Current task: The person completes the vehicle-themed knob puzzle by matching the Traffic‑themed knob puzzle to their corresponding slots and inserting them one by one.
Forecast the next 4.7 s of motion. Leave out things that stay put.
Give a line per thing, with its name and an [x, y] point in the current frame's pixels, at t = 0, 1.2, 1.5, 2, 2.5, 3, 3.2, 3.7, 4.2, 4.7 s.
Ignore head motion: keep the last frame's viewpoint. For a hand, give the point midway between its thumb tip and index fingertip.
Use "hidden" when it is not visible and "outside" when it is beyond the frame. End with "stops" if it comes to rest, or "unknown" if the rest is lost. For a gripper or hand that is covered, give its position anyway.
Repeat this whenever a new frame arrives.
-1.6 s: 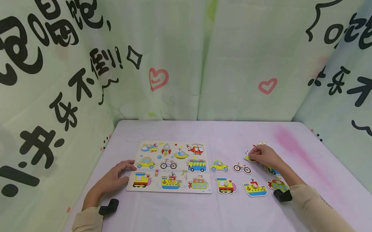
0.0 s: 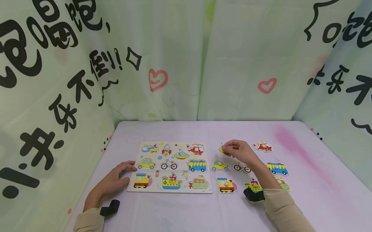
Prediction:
yellow-green UFO puzzle piece: [226, 150] [200, 159] [193, 160] [184, 158] [181, 156] stops
right hand: [227, 147] [202, 159] [197, 158] [191, 156] [187, 154] [184, 154] [184, 154] [185, 154] [185, 152] [190, 150]

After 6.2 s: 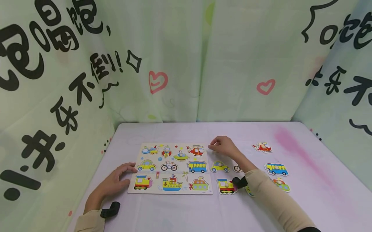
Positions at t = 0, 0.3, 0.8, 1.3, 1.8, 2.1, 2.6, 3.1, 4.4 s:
right hand: [215, 145] [221, 145] [231, 144] [240, 143] [249, 143] [257, 143] [262, 144] [265, 144] [265, 147]

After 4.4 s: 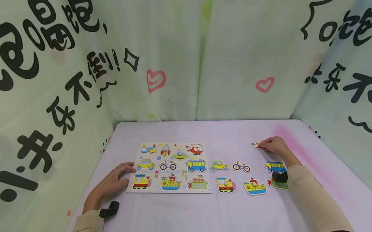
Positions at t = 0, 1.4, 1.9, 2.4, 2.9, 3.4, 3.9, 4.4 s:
red helicopter puzzle piece: [260, 145] [252, 146] [243, 147] [233, 150] [222, 150] [213, 150] [203, 149] [195, 148]
right hand: [264, 146] [254, 145] [246, 147] [236, 149] [225, 149] [216, 149] [209, 147] [203, 147]

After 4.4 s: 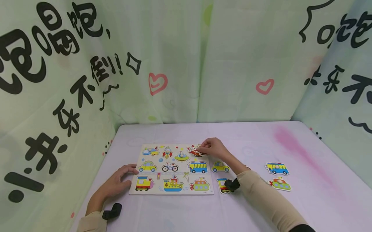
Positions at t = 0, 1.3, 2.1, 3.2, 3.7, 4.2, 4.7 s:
right hand: [205, 149] [199, 150] [199, 150] [207, 154] [216, 157] [221, 159] [222, 161]

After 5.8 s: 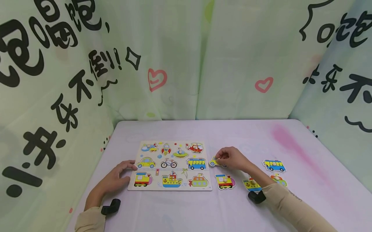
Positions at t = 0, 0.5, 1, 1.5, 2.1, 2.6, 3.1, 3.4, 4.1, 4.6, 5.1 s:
yellow car puzzle piece: [218, 162] [217, 156] [207, 156] [195, 157] [181, 155] [171, 157] [163, 159] [157, 161] [147, 162] stops
right hand: [221, 159] [220, 155] [210, 154] [198, 155] [186, 155] [176, 156] [168, 157] [162, 158] [153, 160] stops

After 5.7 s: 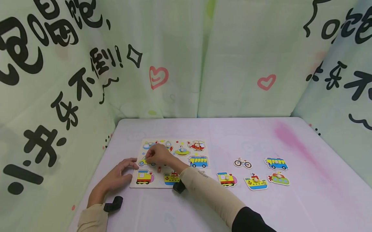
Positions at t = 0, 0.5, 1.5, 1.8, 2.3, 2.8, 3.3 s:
right hand: [153, 159] [153, 158] [154, 156] [155, 158] [166, 158] [180, 158] [196, 157]

